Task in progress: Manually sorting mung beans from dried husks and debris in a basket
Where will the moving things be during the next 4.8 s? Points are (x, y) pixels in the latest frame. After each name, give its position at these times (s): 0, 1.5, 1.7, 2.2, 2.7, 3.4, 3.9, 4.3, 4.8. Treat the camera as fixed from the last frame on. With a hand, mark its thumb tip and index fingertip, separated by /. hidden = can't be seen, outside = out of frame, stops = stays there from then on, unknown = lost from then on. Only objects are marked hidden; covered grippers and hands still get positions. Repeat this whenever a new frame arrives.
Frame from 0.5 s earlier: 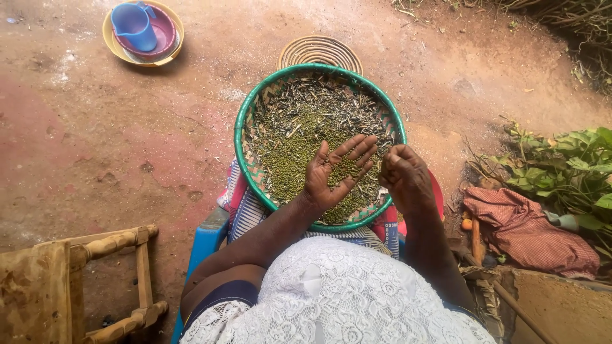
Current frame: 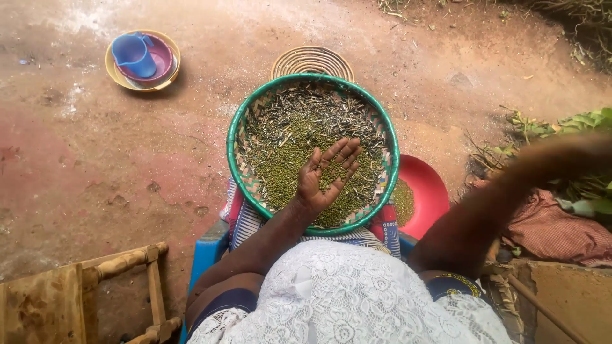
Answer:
handful of green mung beans: (332, 174) (379, 186) (370, 190) (371, 188) hidden hidden hidden hidden hidden
left hand: (316, 145)/(346, 138) (358, 168)/(361, 157) (357, 180)/(363, 176) (354, 166)/(353, 166) (290, 126)/(288, 130) (282, 123)/(282, 128) (282, 123)/(283, 128) (281, 124)/(281, 129) (287, 125)/(287, 129)

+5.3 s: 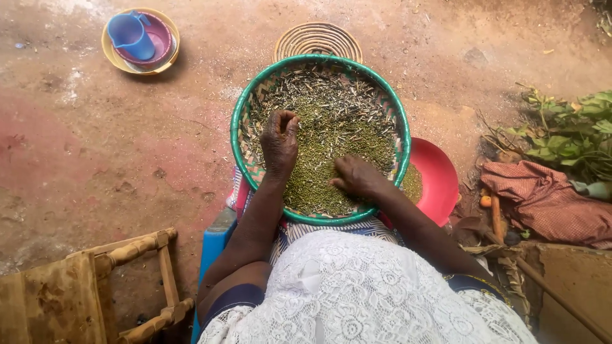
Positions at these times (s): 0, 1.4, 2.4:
handful of green mung beans: hidden (345, 150) (357, 152)
left hand: (294, 116)/(295, 118) (325, 134)/(348, 120) (316, 151)/(328, 109)
right hand: (332, 186)/(340, 173) (415, 145)/(385, 105) (381, 136)/(355, 127)

